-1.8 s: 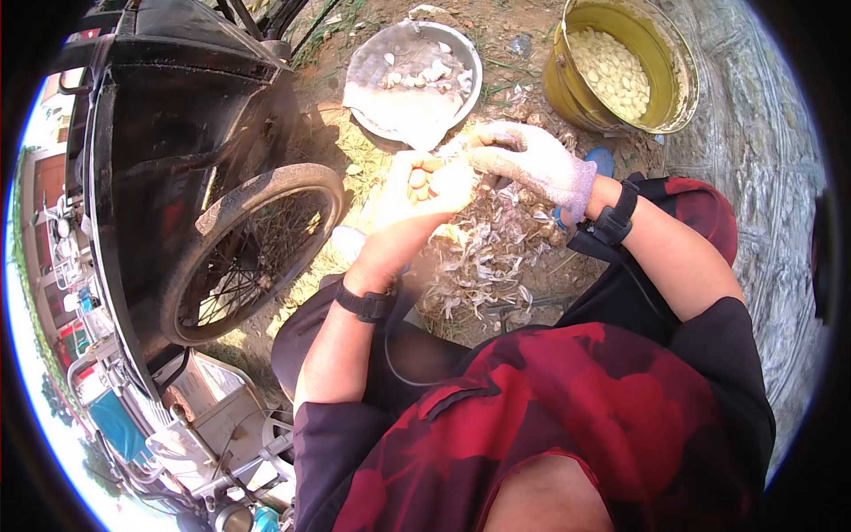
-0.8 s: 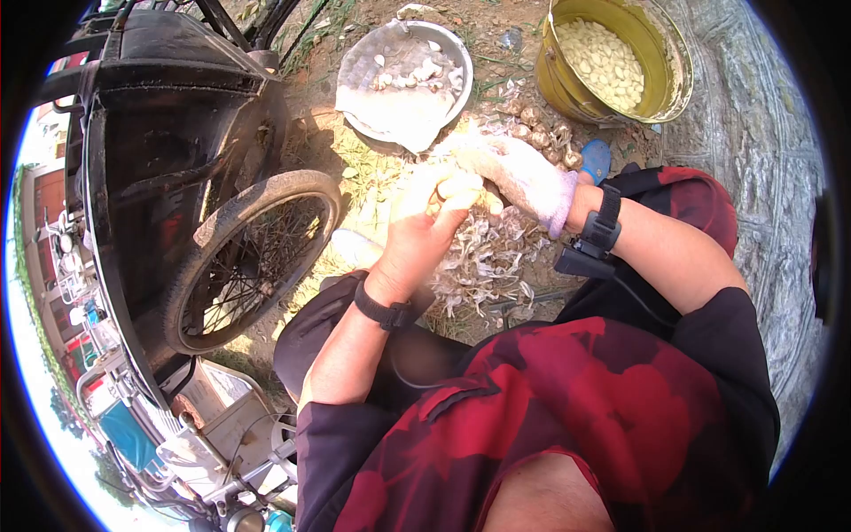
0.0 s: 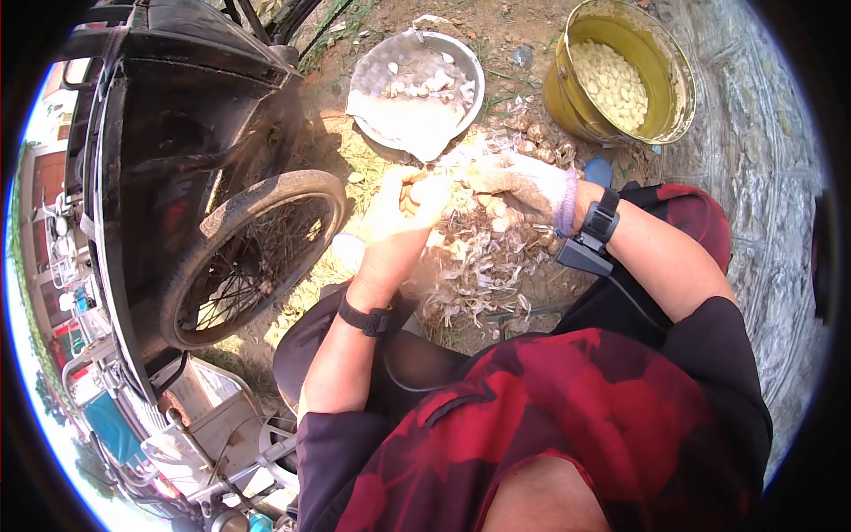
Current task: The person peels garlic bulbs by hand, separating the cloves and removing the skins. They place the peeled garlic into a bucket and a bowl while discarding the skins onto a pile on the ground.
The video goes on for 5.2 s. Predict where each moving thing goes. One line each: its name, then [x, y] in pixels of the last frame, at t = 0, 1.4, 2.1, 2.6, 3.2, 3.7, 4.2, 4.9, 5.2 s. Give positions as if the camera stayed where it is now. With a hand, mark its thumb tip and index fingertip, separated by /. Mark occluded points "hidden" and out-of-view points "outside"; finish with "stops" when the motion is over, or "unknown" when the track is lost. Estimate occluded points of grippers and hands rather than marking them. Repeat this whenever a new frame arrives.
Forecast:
partly peeled garlic bulb: [432, 190] [432, 178] [441, 188] [437, 186] [421, 182] [398, 178] [426, 175] [433, 150] [447, 158]
left hand: [444, 202]/[429, 177] [444, 180]/[433, 156] [449, 208]/[437, 184] [447, 202]/[432, 170] [424, 186]/[419, 169] [408, 184]/[394, 166] [445, 191]/[423, 174] [429, 160]/[423, 142] [449, 169]/[435, 149]
right hand: [475, 178]/[455, 178] [467, 100]/[460, 101] [456, 176]/[448, 186] [455, 180]/[439, 177] [450, 186]/[433, 179] [434, 100]/[427, 94] [435, 168]/[438, 181] [467, 160]/[457, 164] [469, 166]/[458, 171]

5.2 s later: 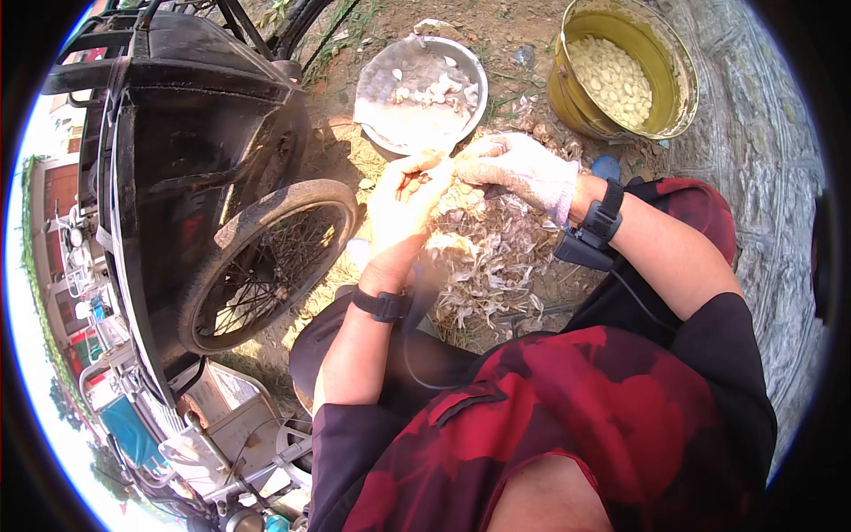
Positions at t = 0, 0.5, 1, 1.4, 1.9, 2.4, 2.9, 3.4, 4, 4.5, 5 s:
whole garlic bulb: hidden hidden hidden hidden hidden [522, 136] [494, 166] [449, 141] [486, 163] [486, 165] [500, 145]
left hand: [446, 177]/[433, 159] [451, 176]/[443, 155] [416, 103]/[385, 90] [513, 213]/[512, 205] [537, 191]/[537, 176] [519, 150]/[513, 120] [514, 195]/[488, 147] [463, 154]/[440, 122] [470, 174]/[464, 157] [448, 158]/[447, 161] [460, 181]/[455, 170]
right hand: [465, 174]/[456, 178] [465, 165]/[460, 173] [490, 268]/[497, 255] [567, 321]/[554, 304] [576, 303]/[562, 288] [547, 180]/[540, 181] [513, 173]/[503, 160] [500, 198]/[493, 202] [494, 181]/[475, 155] [490, 188]/[482, 148] [518, 151]/[489, 123]

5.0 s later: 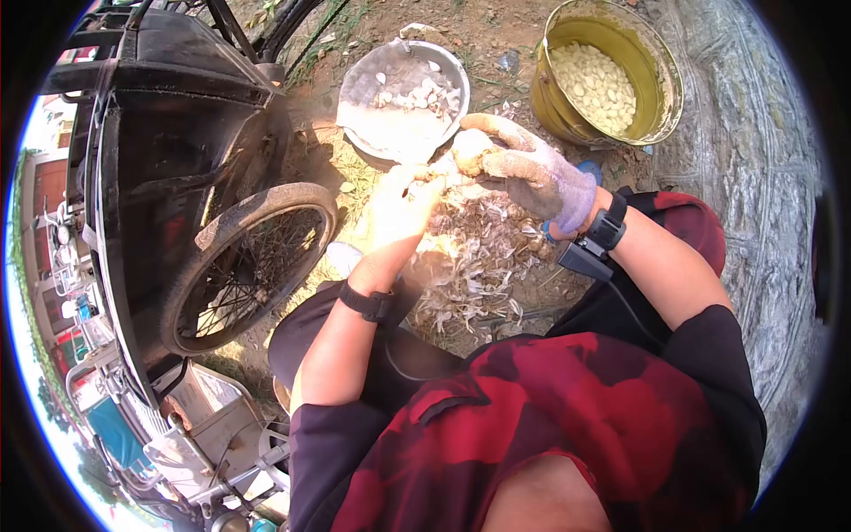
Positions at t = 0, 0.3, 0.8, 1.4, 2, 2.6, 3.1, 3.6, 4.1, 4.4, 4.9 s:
whole garlic bulb: [472, 150] [463, 166] [464, 175] [463, 181] [463, 161] [459, 194] [463, 173] [458, 186] [450, 186] [455, 191] [461, 171]
left hand: [434, 186]/[430, 175] [448, 191]/[447, 186] [447, 195]/[452, 199] [445, 197]/[451, 200] [429, 196]/[434, 185] [440, 201]/[439, 195] [428, 201]/[429, 199] [444, 200]/[450, 192] [435, 206]/[446, 200] [444, 206]/[453, 201] [428, 199]/[433, 195]
right hand: [490, 157]/[463, 128] [472, 190]/[461, 146] [467, 203]/[462, 159] [466, 208]/[459, 163] [489, 144]/[452, 138] [459, 205]/[450, 176] [483, 156]/[458, 154] [469, 182]/[461, 172] [464, 196]/[454, 176] [469, 192]/[449, 174] [478, 165]/[455, 157]

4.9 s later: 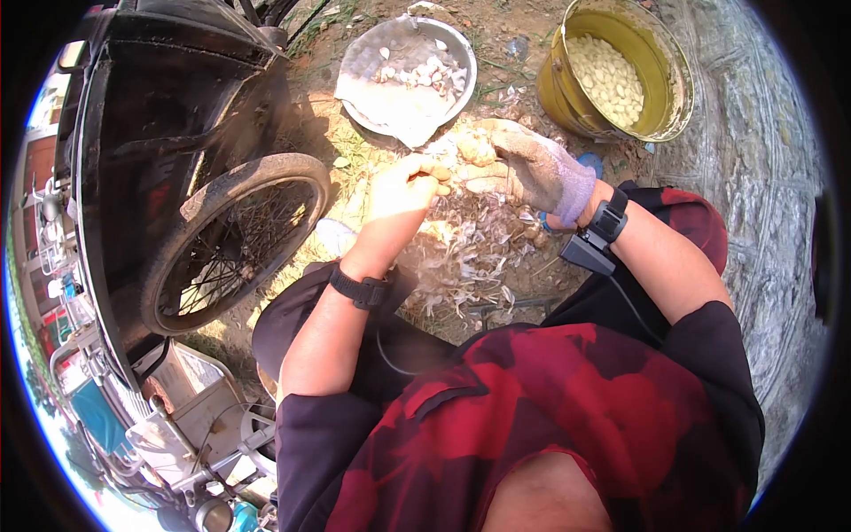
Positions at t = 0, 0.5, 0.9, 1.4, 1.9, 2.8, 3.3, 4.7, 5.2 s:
whole garlic bulb: [475, 148] [469, 164] [464, 166] [468, 166] [475, 160] [473, 165] [470, 166] [474, 176] [480, 196]
left hand: [437, 174]/[442, 170] [458, 182]/[460, 176] [460, 179]/[463, 170] [453, 183]/[457, 182] [459, 177]/[466, 170] [458, 178]/[466, 170] [452, 187]/[461, 180] [451, 187]/[459, 179] [440, 194]/[454, 192]
right hand: [495, 142]/[469, 133] [483, 160]/[465, 155] [484, 170]/[465, 151] [488, 166]/[463, 152] [497, 150]/[470, 140] [486, 157]/[467, 146] [483, 170]/[468, 146] [481, 196]/[461, 156] [487, 208]/[459, 174]

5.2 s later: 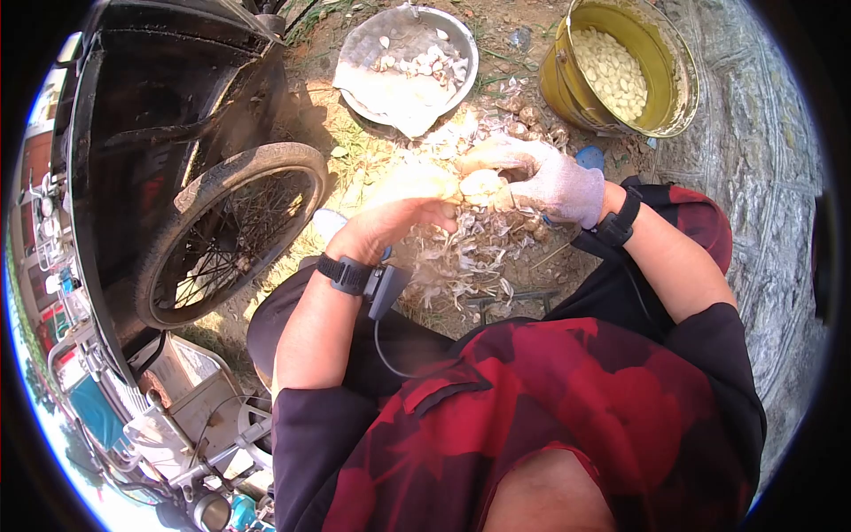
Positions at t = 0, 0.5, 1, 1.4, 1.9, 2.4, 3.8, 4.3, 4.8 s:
whole garlic bulb: [483, 188] [477, 166] [458, 171] [464, 164] [462, 154] [450, 175] [491, 305] [486, 314] [506, 184]
left hand: [441, 184]/[455, 183] [436, 193]/[441, 160] [471, 193]/[456, 149] [479, 181]/[469, 141] [465, 167]/[455, 129] [445, 185]/[440, 158] [511, 356]/[552, 325] [504, 342]/[534, 294] [491, 209]/[487, 158]
right hand: [491, 200]/[462, 164] [488, 179]/[475, 145] [480, 160]/[466, 157] [477, 160]/[465, 139] [508, 109]/[479, 112] [494, 125]/[480, 155] [671, 286]/[629, 259] [676, 330]/[594, 299] [514, 160]/[497, 165]

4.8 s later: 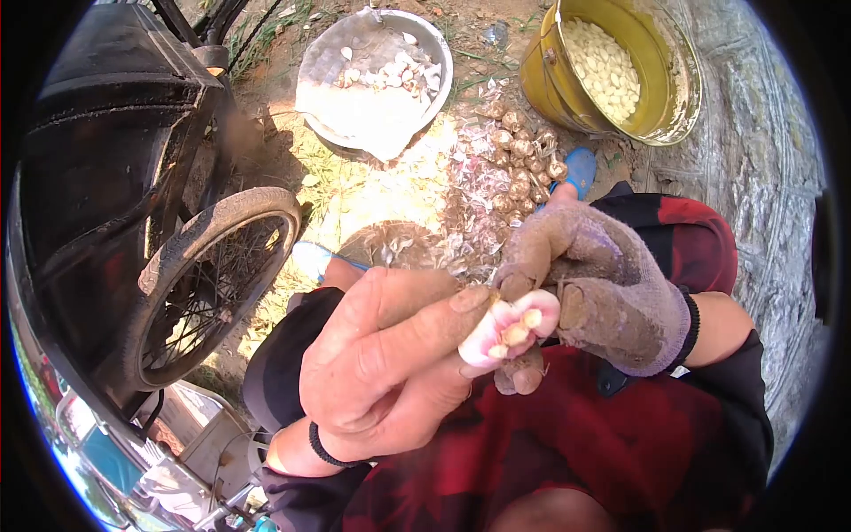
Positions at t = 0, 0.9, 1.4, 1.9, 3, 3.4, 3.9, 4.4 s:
whole garlic bulb: [511, 330] [420, 228] [436, 241] [429, 240] [433, 255] [445, 264] [425, 241] [402, 226]
left hand: [489, 344]/[484, 298] [429, 260]/[414, 187] [445, 257]/[425, 213] [445, 254]/[421, 219] [442, 272]/[431, 270] [450, 274]/[446, 294] [436, 260]/[428, 233] [415, 235]/[401, 224]
right hand: [525, 315]/[497, 290] [438, 163]/[425, 139] [444, 205]/[432, 203] [447, 234]/[434, 220] [445, 159]/[423, 164] [448, 85]/[435, 66] [430, 231]/[429, 222] [470, 152]/[437, 172]

